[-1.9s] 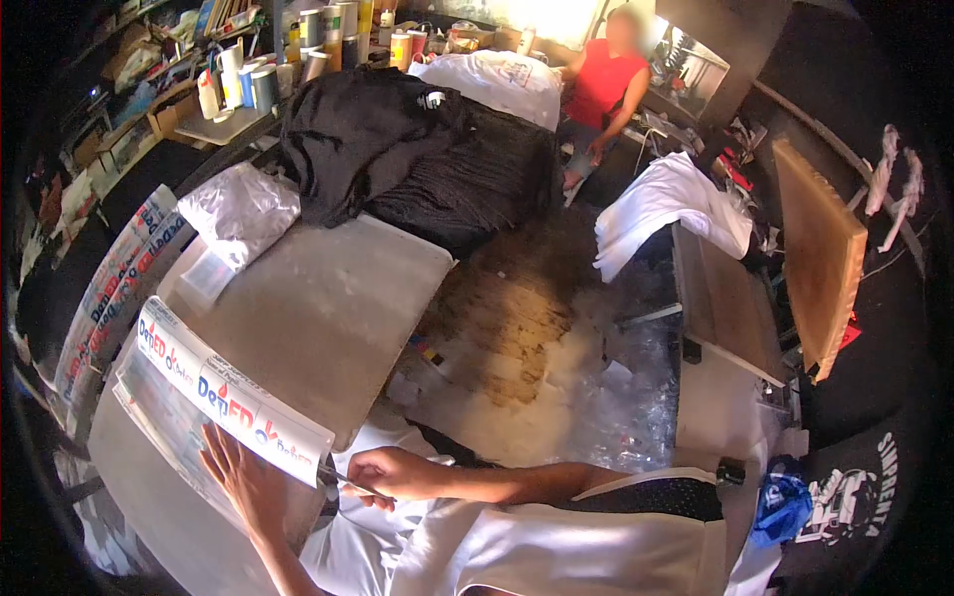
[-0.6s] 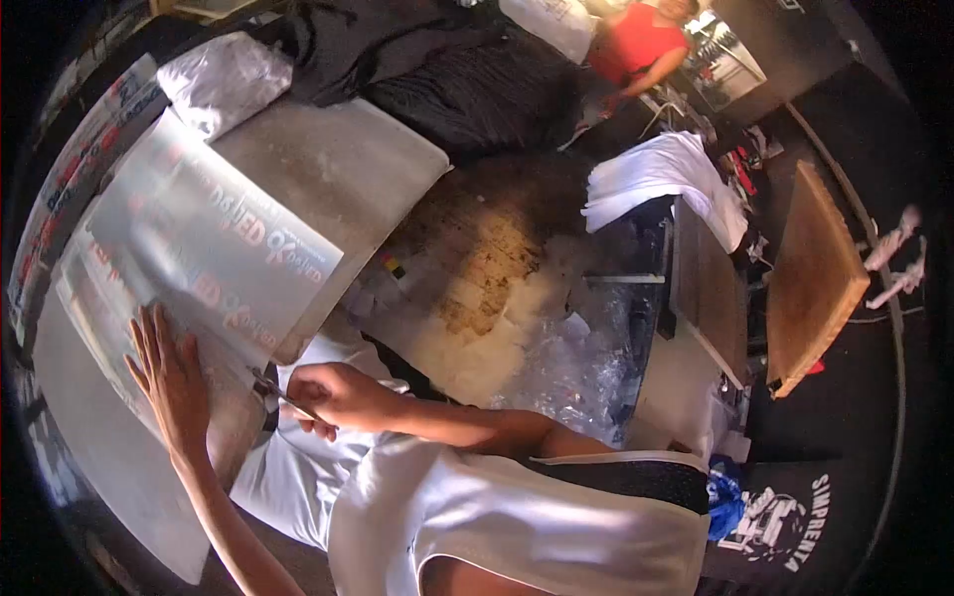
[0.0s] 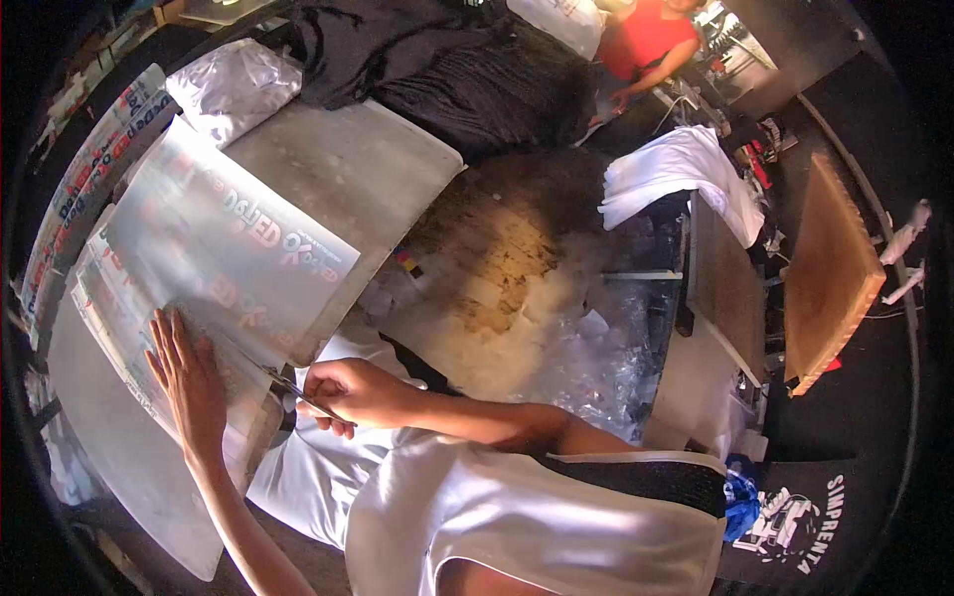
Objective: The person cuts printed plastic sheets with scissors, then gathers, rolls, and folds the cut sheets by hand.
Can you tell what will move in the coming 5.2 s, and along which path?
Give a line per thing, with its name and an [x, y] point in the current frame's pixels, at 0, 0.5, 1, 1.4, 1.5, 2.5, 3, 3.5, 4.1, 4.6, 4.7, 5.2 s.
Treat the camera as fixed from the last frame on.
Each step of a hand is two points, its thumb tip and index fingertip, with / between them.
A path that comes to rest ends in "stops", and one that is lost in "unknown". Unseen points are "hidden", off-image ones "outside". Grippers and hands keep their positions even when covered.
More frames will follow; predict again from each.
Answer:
metal scissors: [289, 387] [288, 385] [283, 389] [277, 387] [276, 388] [269, 385] [279, 386] [303, 389] [278, 384] stops
printed translucent plastic sheet: [221, 261] [228, 260] [203, 257] [210, 298] [212, 300] [205, 311] [201, 316] [176, 316] [169, 267] [204, 257] stops
right hand: [298, 409]/[312, 412] [300, 406]/[314, 412] [304, 409]/[316, 416] [299, 405]/[311, 409] [299, 403]/[312, 409] [288, 401]/[302, 405] [293, 398]/[305, 400] [294, 402]/[300, 400] [287, 395]/[303, 402] stops

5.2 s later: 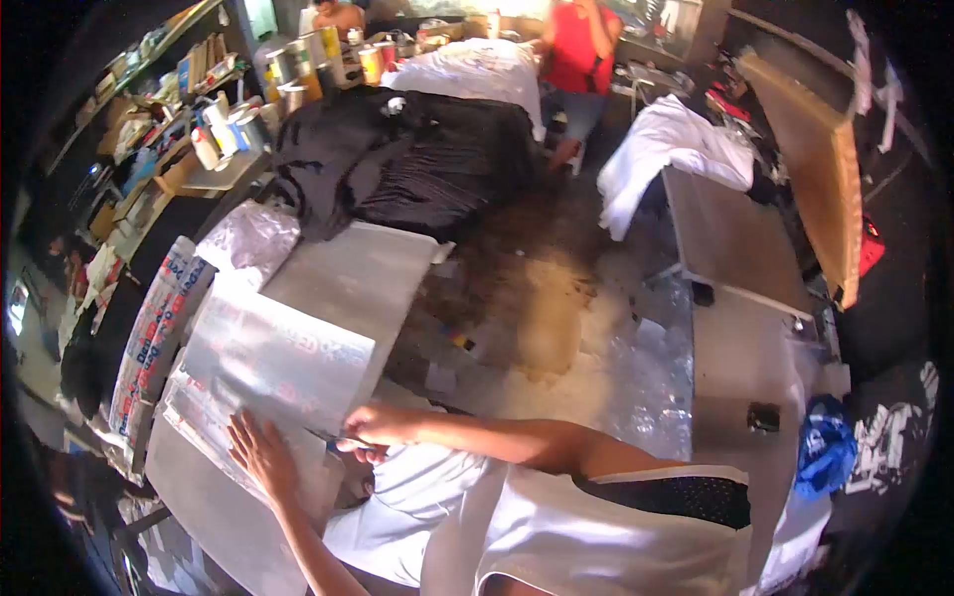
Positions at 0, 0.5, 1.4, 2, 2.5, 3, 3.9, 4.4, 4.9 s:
metal scissors: [334, 441] [339, 441] [340, 439] [328, 444] [343, 449] [337, 445] [316, 442] stops
printed translucent plastic sheet: [268, 372] [267, 373] [270, 368] [251, 395] [266, 434] [240, 406] [284, 388] [284, 398] [285, 404]
left hand: [266, 428]/[243, 415] [266, 427]/[242, 415] [275, 424]/[240, 410] [275, 425]/[232, 416] [232, 449]/[242, 421] [253, 401]/[243, 383] [262, 420]/[240, 410] stops
right hand: [336, 446]/[354, 452] [336, 445]/[352, 452] [338, 450]/[351, 455] [329, 452]/[340, 450] [335, 454]/[346, 454] [335, 454]/[347, 454] [326, 452]/[341, 453] [322, 451]/[337, 452] [319, 450]/[334, 451]

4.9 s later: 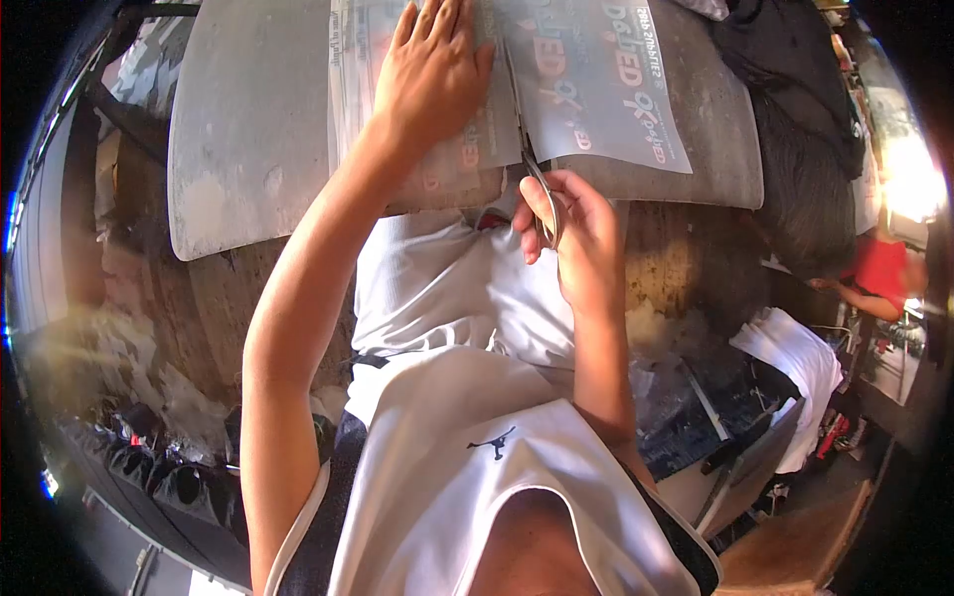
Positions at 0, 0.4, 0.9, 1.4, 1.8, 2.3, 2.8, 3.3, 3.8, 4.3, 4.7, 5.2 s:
metal scissors: [529, 156] [529, 148] [523, 137] [523, 133] [521, 124] [520, 113] [517, 97] [515, 79] [511, 62] [506, 22] [517, 40] [517, 89]
printed translucent plastic sheet: [537, 72] hidden hidden hidden hidden [531, 64] [531, 54] [530, 43] [528, 9] outside outside outside
right hand: [527, 180]/[525, 194] [526, 166]/[525, 183] [523, 150]/[518, 169] [522, 143]/[516, 164] [521, 135]/[515, 157] [520, 125]/[513, 151] [519, 113]/[515, 141] [518, 90]/[514, 118] [516, 66]/[510, 92] [522, 37]/[508, 61] [509, 28]/[510, 57] [539, 36]/[517, 41]

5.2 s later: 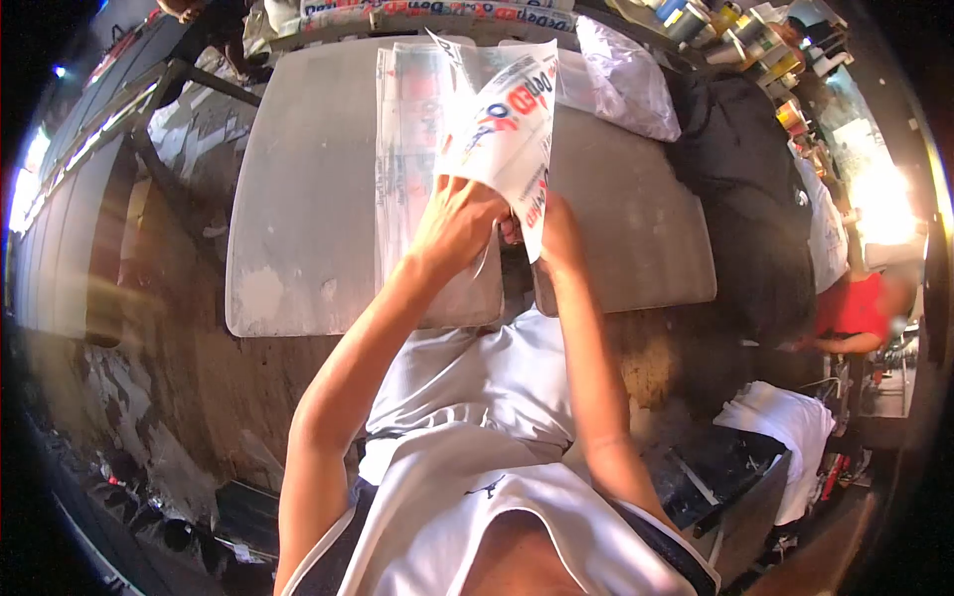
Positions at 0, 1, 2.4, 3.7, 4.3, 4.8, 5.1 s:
metal scissors: [508, 229] [512, 212] [510, 187] [506, 170] [504, 165] [508, 198] [511, 202]
printed translucent plastic sheet: [499, 134] [533, 150] [518, 138] [521, 124] [500, 110] [500, 104] [515, 104]
left hand: [495, 211]/[508, 193] [477, 131]/[466, 104] [473, 144]/[464, 108] [472, 141]/[466, 108] [473, 142]/[464, 109] [465, 154]/[463, 119] [484, 116]/[476, 108]
right hand: [524, 189]/[509, 192] [507, 208]/[505, 222] [507, 187]/[507, 208] [505, 173]/[505, 192] [504, 165]/[504, 185] [501, 192]/[499, 210] [502, 199]/[500, 216]

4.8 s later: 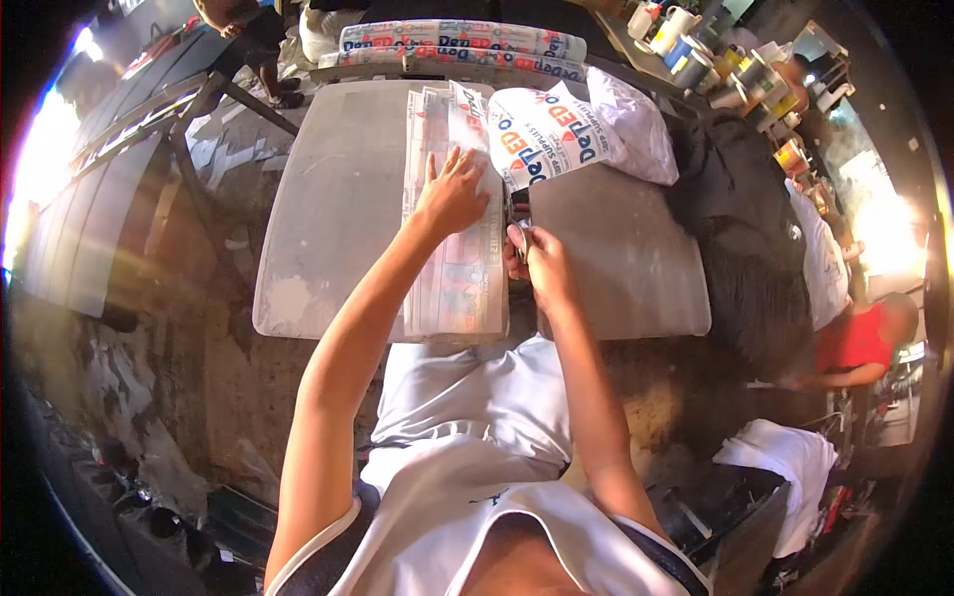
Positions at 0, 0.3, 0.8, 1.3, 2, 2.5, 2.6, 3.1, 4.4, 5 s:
metal scissors: [517, 232] [520, 236] [516, 253] [517, 273] [515, 254] [519, 244] [522, 254] [615, 173] [523, 237] [511, 210]
printed translucent plastic sheet: [514, 149] [527, 150] [536, 156] [548, 199] [529, 208] [532, 209] [539, 211] [544, 218] [523, 227] [524, 222]
left hand: [482, 193]/[482, 161] [500, 159]/[494, 152] [575, 189]/[565, 154] [557, 250]/[575, 247] [482, 195]/[478, 163] [493, 193]/[491, 161] stops
right hand: [511, 226]/[509, 243] [512, 233]/[510, 248] [519, 234]/[509, 249] [518, 247]/[511, 252] [512, 255]/[511, 272] [514, 256]/[516, 274] [535, 276]/[534, 293] [605, 198]/[623, 206] [525, 247]/[530, 275] [514, 213]/[514, 238]

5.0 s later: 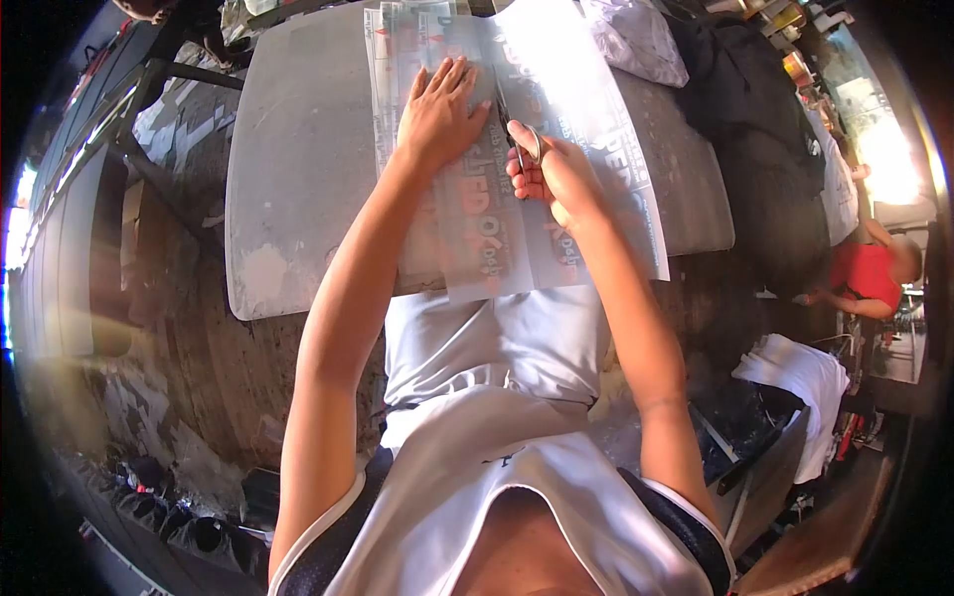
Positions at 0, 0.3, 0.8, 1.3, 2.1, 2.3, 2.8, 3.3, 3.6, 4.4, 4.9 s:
metal scissors: [507, 121] [504, 117] [503, 114] [504, 119] [503, 116] [504, 116] [499, 103] [497, 93] [497, 87] [491, 69] [487, 58]
printed translucent plastic sheet: [522, 134] [517, 135] [508, 136] [509, 136] [510, 137] [511, 138] [508, 138] [507, 140] [507, 141] [503, 136] [502, 130]
right hand: [512, 124]/[514, 155] [506, 114]/[509, 144] [505, 113]/[508, 140] [506, 118]/[509, 144] [506, 119]/[510, 142] [506, 118]/[509, 140] [503, 105]/[503, 127] [499, 96]/[499, 118] [499, 90]/[499, 111] [493, 70]/[494, 94] [489, 60]/[491, 84]

